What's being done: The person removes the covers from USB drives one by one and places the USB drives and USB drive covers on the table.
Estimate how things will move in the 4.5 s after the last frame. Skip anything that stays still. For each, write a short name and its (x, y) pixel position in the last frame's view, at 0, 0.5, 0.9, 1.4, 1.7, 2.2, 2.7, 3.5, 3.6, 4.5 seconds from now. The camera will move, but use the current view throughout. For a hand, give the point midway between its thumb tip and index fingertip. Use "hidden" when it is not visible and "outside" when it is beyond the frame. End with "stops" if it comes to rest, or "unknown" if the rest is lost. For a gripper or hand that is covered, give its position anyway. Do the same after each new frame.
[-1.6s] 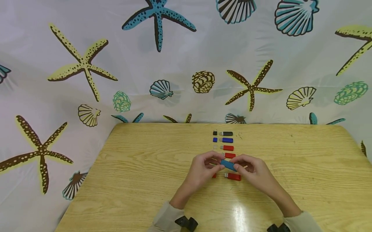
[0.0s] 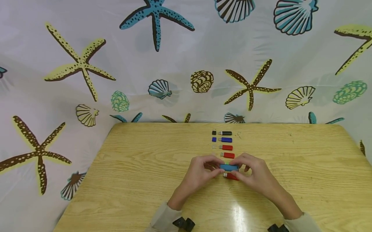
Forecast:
light blue USB drive: (231, 168) (229, 173) (229, 174) (228, 176) (245, 173) (241, 172) (235, 176) (235, 184) (235, 185) (233, 186)
light blue USB drive cover: (221, 166) (221, 171) (219, 173) (219, 175) (200, 167) (207, 171) (210, 174) (210, 183) stops
left hand: (211, 162) (210, 166) (209, 168) (207, 169) (191, 162) (197, 166) (200, 168) (199, 177) stops
right hand: (216, 163) (215, 168) (215, 170) (215, 171) (228, 168) (226, 168) (222, 171) (220, 179) stops

